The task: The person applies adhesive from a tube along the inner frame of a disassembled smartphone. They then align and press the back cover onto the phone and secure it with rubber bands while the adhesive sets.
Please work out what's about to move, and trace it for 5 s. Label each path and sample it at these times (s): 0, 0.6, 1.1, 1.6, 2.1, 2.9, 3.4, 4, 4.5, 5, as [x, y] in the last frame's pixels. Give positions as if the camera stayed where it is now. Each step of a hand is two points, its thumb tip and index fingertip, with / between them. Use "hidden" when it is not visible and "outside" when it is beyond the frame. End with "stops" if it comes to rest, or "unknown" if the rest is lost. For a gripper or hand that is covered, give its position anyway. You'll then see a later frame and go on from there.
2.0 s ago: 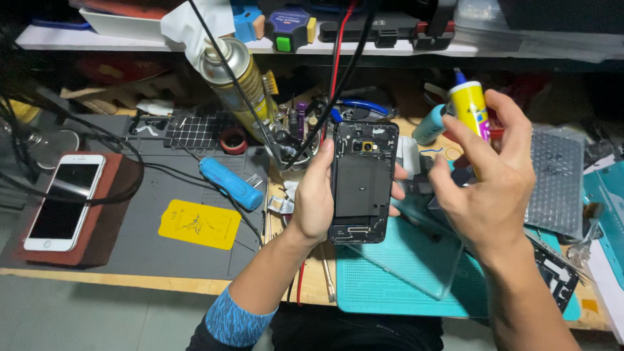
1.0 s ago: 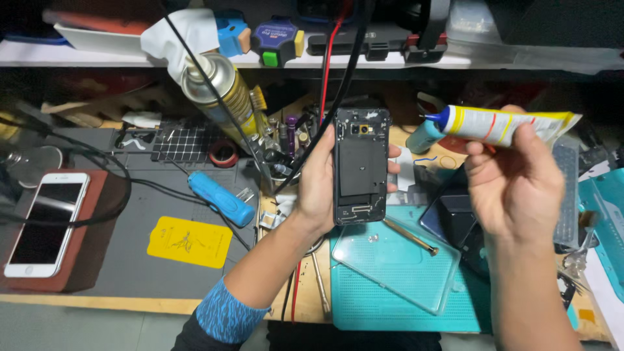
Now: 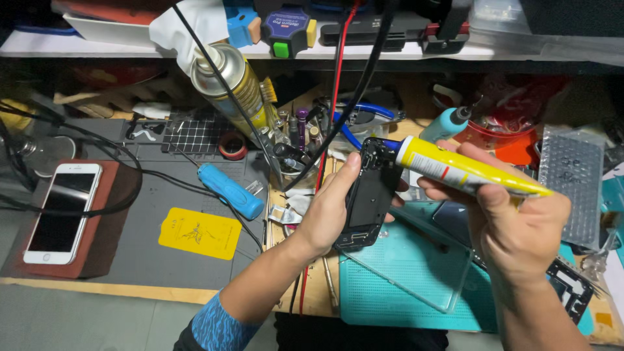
yellow adhesive tube: [465, 173] [465, 178] [466, 180] [465, 183] [462, 185] [456, 191] [453, 193] [447, 194] [445, 197] [441, 199]
left hand: [351, 153]/[399, 176] [355, 159]/[404, 177] [359, 161]/[406, 178] [360, 162]/[407, 178] [359, 162]/[407, 176] [357, 160]/[404, 178] [356, 159]/[405, 177] [354, 157]/[403, 169] [354, 158]/[399, 165] [354, 155]/[399, 159]
right hand: [492, 182]/[466, 149] [493, 185]/[464, 171] [492, 186]/[464, 167] [494, 189]/[467, 173] [490, 191]/[463, 180] [484, 195]/[459, 181] [482, 196]/[459, 181] [474, 199]/[454, 177] [471, 200]/[449, 184] [466, 200]/[446, 181]

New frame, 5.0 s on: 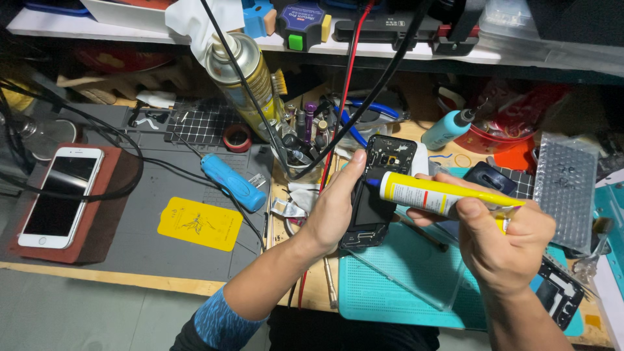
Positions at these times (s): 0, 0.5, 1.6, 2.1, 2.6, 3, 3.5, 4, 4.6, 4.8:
black disassembled smartphone: [375, 193] [375, 191] [374, 186] [374, 183] [373, 181] [372, 181] [372, 178] stops
yellow adhesive tube: [442, 198] [439, 199] [433, 202] [431, 204] [430, 206] [431, 203] [429, 205] [427, 206] stops
left hand: [358, 152]/[401, 159] [356, 151]/[402, 160] [351, 144]/[403, 165] [350, 142]/[401, 164] [348, 139]/[399, 156] [348, 138]/[401, 161] [346, 137]/[398, 156] stops
right hand: [466, 200]/[447, 181] [465, 200]/[443, 181] [456, 204]/[435, 184] [453, 205]/[433, 187] [450, 207]/[430, 189] [454, 205]/[432, 186] [451, 207]/[432, 189] [449, 209]/[429, 193] stops

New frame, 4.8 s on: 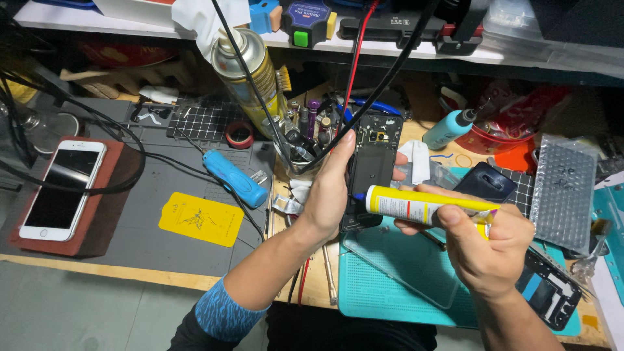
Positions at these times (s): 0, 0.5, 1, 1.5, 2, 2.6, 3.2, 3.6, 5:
black disassembled smartphone: [371, 173] [370, 169] [367, 167] [367, 166] [365, 164] [363, 161] [361, 159] [360, 159] [357, 154]
yellow adhesive tube: [424, 208] [421, 210] [419, 211] [419, 207] [417, 209] [415, 210] [414, 213] [412, 215] [410, 217]
left hand: [346, 132]/[399, 156] [342, 130]/[394, 146] [338, 128]/[392, 144] [337, 127]/[394, 147] [334, 123]/[390, 142] [329, 123]/[386, 138] [326, 119]/[383, 132] [324, 119]/[384, 134] [320, 115]/[378, 123]
right hand: [446, 209]/[427, 191] [444, 211]/[425, 193] [440, 210]/[421, 195] [440, 209]/[423, 191] [440, 210]/[422, 192] [437, 210]/[418, 193] [434, 213]/[416, 195] [433, 215]/[416, 198] [430, 216]/[412, 199]

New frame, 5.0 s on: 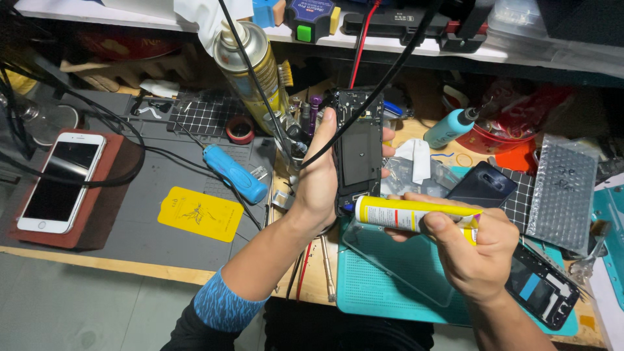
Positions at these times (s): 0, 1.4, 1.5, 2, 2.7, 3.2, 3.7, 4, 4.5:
yellow adhesive tube: [410, 215] [423, 218] [423, 217] [426, 218] [431, 220] [432, 219] [436, 218] [437, 218] [441, 217]
left hand: [322, 111]/[380, 121] [335, 109]/[387, 114] [337, 110]/[387, 113] [338, 108]/[388, 115] [334, 106]/[390, 115] stops
right hand: [431, 214]/[413, 197] [444, 215]/[423, 199] [444, 215]/[423, 199] [446, 216]/[424, 201] [452, 218]/[431, 203] [452, 218]/[434, 203] [457, 218]/[438, 204] [456, 217]/[439, 205] [462, 216]/[443, 206]

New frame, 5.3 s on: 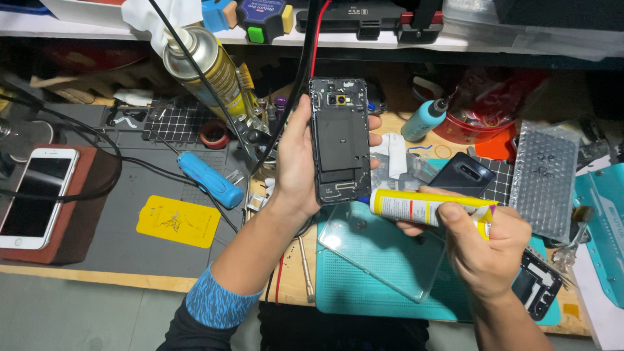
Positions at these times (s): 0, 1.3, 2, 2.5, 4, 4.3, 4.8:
black disassembled smartphone: [340, 140] [340, 140] [344, 147] [364, 196] stops
yellow adhesive tube: [426, 210] [438, 211] [474, 194] [482, 178] stops
left hand: [300, 97]/[363, 105] [299, 95]/[363, 104] [307, 101]/[372, 115] [361, 153]/[396, 185] stops
right hand: [446, 208]/[428, 198] [461, 208]/[441, 200] [508, 194]/[473, 184] [504, 183]/[486, 165] [496, 180]/[477, 171] [499, 179]/[479, 171] [500, 180]/[480, 175]

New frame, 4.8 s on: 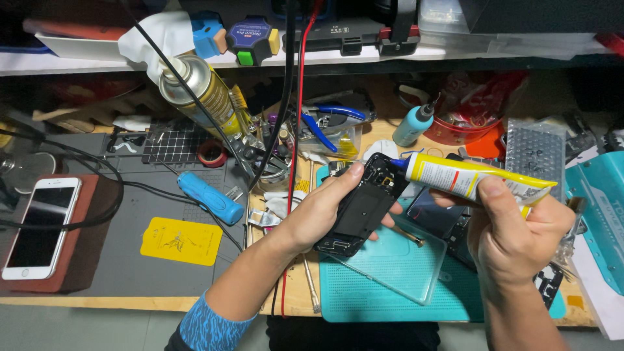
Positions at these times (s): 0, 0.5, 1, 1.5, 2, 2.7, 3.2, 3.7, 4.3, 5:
black disassembled smartphone: [363, 205] [362, 205] [361, 206] [360, 205] [359, 204] [356, 202] [355, 202] [352, 201] stops
left hand: [354, 163]/[395, 189] [353, 163]/[394, 186] [350, 164]/[393, 185] [348, 162]/[393, 183] [345, 160]/[391, 181] [342, 157]/[389, 180] [339, 155]/[389, 181] [336, 154]/[387, 180] [329, 153]/[383, 175] [326, 150]/[381, 173]

